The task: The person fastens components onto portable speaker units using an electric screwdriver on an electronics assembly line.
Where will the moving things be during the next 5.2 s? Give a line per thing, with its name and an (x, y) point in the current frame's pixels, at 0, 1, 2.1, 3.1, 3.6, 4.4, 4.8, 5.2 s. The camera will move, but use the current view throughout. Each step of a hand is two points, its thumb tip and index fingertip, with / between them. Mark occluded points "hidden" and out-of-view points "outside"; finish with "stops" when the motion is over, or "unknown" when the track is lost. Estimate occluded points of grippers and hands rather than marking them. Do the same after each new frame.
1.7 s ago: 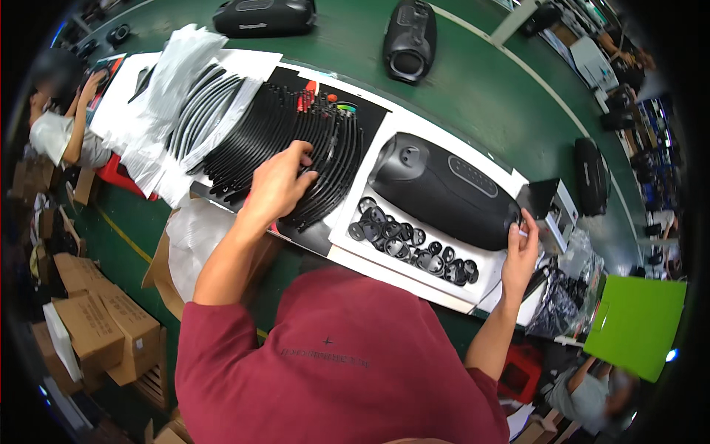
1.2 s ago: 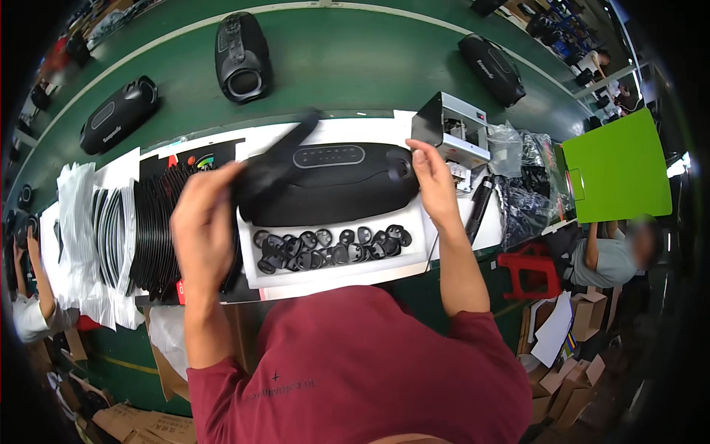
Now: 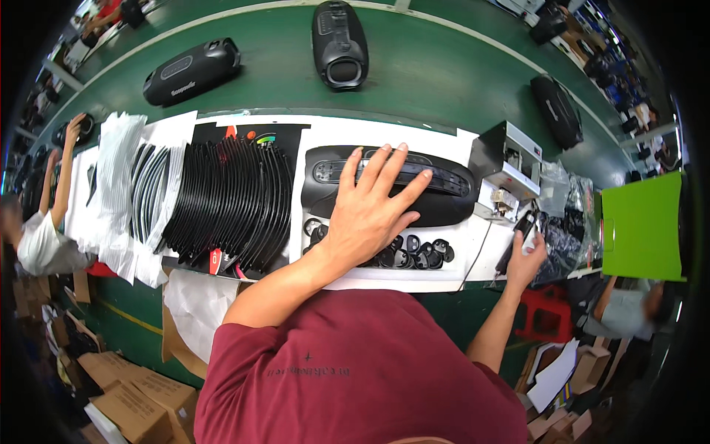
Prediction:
black electric screwdriver: (516, 241) (557, 201) (552, 163) (568, 206) (555, 175) (565, 199) (559, 200) (433, 153)
curved black handle strip: (390, 175) (409, 173) hidden (405, 176) hidden hidden (395, 172) (378, 169)
left hand: (409, 216)/(426, 172) (398, 205)/(414, 167) unknown
right hand: (520, 234)/(536, 231) (572, 223)/(545, 180) (582, 208)/(521, 139) (597, 247)/(561, 179) (591, 226)/(537, 150) (583, 230)/(551, 170) (593, 230)/(554, 177) (581, 232)/(440, 83)

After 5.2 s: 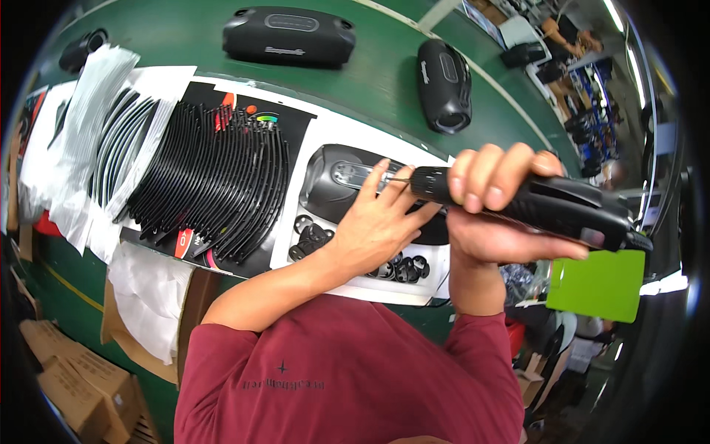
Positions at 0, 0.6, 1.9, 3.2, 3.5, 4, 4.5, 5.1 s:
black portable speaker: (383, 194) (383, 194) (383, 194) (383, 194) (383, 194) (383, 194) (390, 197) (277, 3)
black electric screwdriver: (527, 203) (399, 119) (532, 242) (410, 131) (397, 130) (393, 139) (532, 267) (478, 264)
curved black handle strip: (394, 181) (395, 179) (455, 200) (390, 181) (387, 179) (376, 180) (417, 190) outside
left hand: (413, 232)/(434, 201) (411, 222)/(431, 198) (399, 231)/(434, 196) (414, 224)/(436, 194) (415, 228)/(436, 196) (421, 226)/(436, 191) (407, 193)/(408, 168) outside
right hand: (583, 273)/(548, 156) (506, 160)/(382, 92) (548, 265)/(528, 226) (521, 189)/(384, 96) (512, 184)/(369, 108) (489, 200)/(354, 121) (561, 267)/(549, 250) (480, 260)/(491, 259)

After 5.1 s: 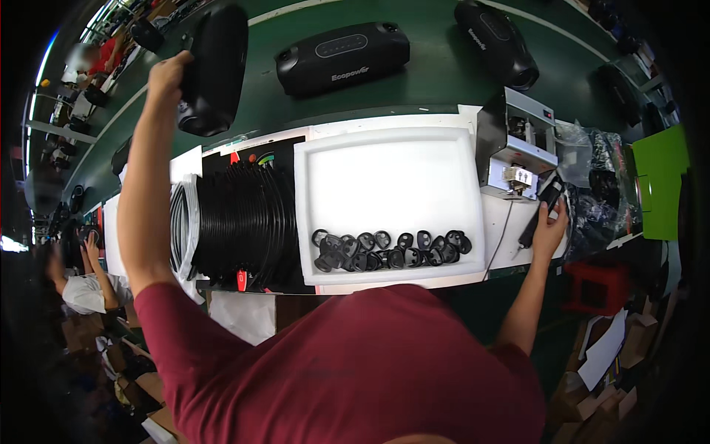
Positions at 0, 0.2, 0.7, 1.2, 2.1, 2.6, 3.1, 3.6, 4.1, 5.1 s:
black portable speaker: (214, 69) (216, 76) (228, 99) (249, 64) stops
black portable speaker: (342, 59) (342, 59) (342, 59) (342, 59) (342, 59) (386, 47) (396, 49) (378, 59) (349, 190) (365, 175)
black electric screwdriver: (541, 210) (537, 206) (521, 222) stops
curved black handle strip: (186, 64) (196, 66) hidden hidden (230, 55) stops
small black plastic cap: hidden hidden (400, 234) (401, 211) (441, 21) (446, 28) (449, 28) hidden hidden hidden
small black plastic cap: hidden hidden hidden (334, 243) (322, 71) (341, 46) (350, 45) hidden hidden hidden
left hand: (184, 53)/(187, 60) (207, 61)/(197, 67) (228, 100)/(213, 83) (340, 253)/(343, 229) (333, 79)/(325, 82) (339, 44)/(336, 43) (347, 43)/(333, 50) (310, 54)/(307, 72) (293, 176)/(287, 167) (233, 233)/(236, 235)
right hand: (543, 203)/(557, 198) (543, 209)/(556, 200) (389, 239)/(382, 219) (404, 222)/(403, 211) (435, 16)/(439, 20) (441, 23)/(450, 34) (447, 27)/(454, 34) (457, 36)/(459, 41) (468, 159)/(468, 150) (461, 172)/(466, 149)

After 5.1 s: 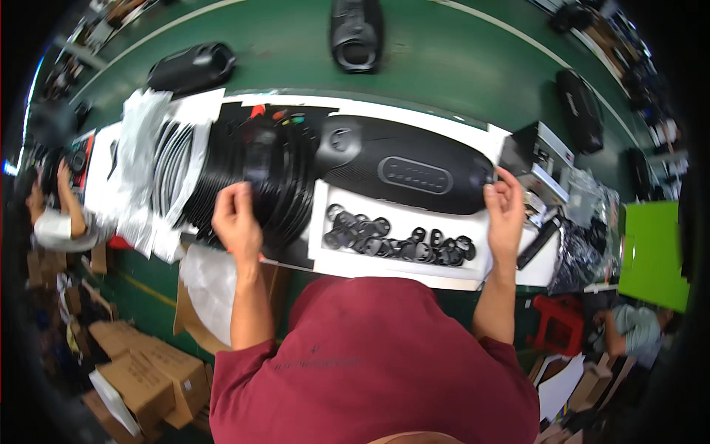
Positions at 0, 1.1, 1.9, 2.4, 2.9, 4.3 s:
black electric screwdriver: (539, 242) (539, 242) (596, 310) (587, 217) (591, 204) (589, 215)
curved black handle strip: (257, 158) (415, 151) (433, 156) stops
left hand: (247, 186)/(249, 189) (419, 205)/(443, 160) (410, 194)/(431, 152) (412, 193)/(430, 151) (415, 200)/(435, 159) (414, 197)/(435, 156)
right hand: (488, 189)/(496, 170) (500, 187)/(504, 175) (594, 319)/(625, 288) (599, 249)/(575, 191) (617, 277)/(605, 170) (607, 246)/(576, 191)

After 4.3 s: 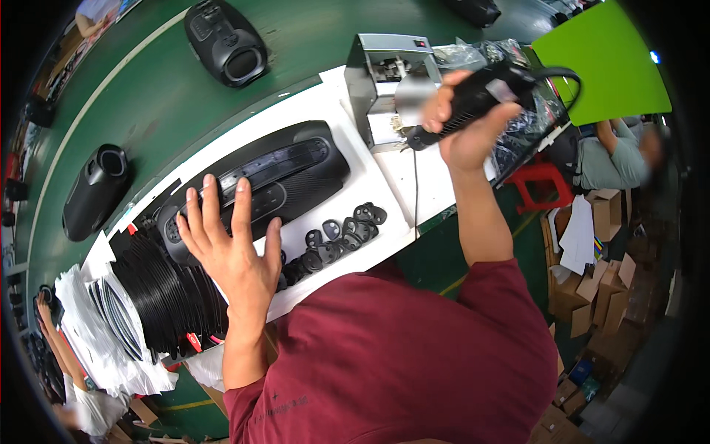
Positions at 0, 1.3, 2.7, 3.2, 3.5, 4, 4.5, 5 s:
black electric screwdriver: (472, 103) (504, 108) (68, 293) (62, 290) (447, 99) (451, 102) (118, 342) (89, 306)
curved black handle strip: (246, 179) (249, 180) (212, 196) (218, 195) (229, 192) (236, 186) (222, 197) (213, 198)
left hand: (271, 221)/(245, 181) (269, 223)/(242, 183) (273, 224)/(256, 200) (285, 227)/(259, 196) (278, 230)/(250, 185) (272, 232)/(248, 188) (279, 230)/(264, 196) (275, 227)/(251, 195)
right hand: (529, 118)/(444, 77) (551, 146)/(454, 59) (85, 269)/(79, 232) (74, 252)/(83, 231) (596, 164)/(454, 13) (519, 102)/(437, 77) outside/(56, 322) (124, 328)/(91, 277)

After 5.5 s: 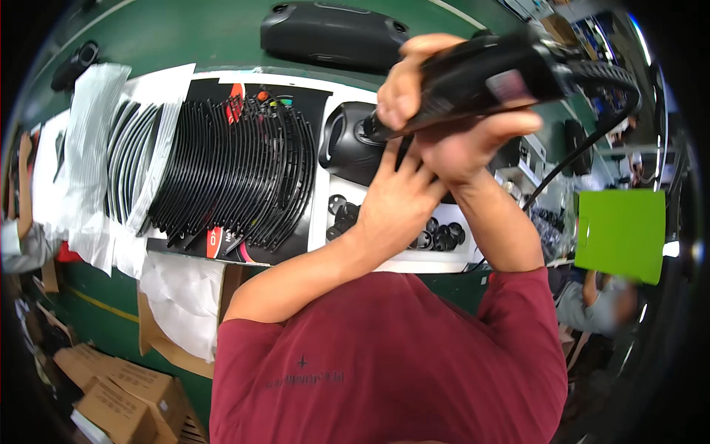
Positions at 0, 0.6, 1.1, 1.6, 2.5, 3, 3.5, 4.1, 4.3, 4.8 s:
black portable speaker: (396, 150) (383, 93) outside (237, 3) outside stops
black portable speaker: (333, 36) (333, 36) (333, 36) (333, 36) (333, 36) (333, 36) (393, 57) (404, 59) (429, 72) (404, 158)
black electric screwdriver: (466, 83) (520, 233) (508, 229) (518, 224) stops
curved black handle strip: (402, 135) (324, 26) outside outside hidden hidden hidden hidden hidden hidden
small black plastic cap: hidden hidden hidden (432, 233) (434, 224) (453, 56) (456, 59) hidden hidden hidden
small black plastic cap: hidden hidden hidden hidden (413, 213) (357, 17) (357, 23) (371, 32) (390, 44) (367, 140)
left hand: (435, 197)/(447, 165) (374, 7)/(355, 8) outside outside (409, 205)/(406, 199) (355, 8)/(350, 9) (354, 16)/(343, 6) (371, 21)/(358, 35) (382, 34)/(360, 45) (310, 153)/(300, 145)
right hand: (570, 170)/(430, 52) (533, 220)/(527, 221) (511, 231)/(520, 228) (432, 240)/(441, 228) (442, 220)/(441, 214) (458, 55)/(459, 59) (456, 60)/(460, 60) (466, 64)/(467, 70) (500, 92)/(506, 88) (487, 173)/(489, 160)

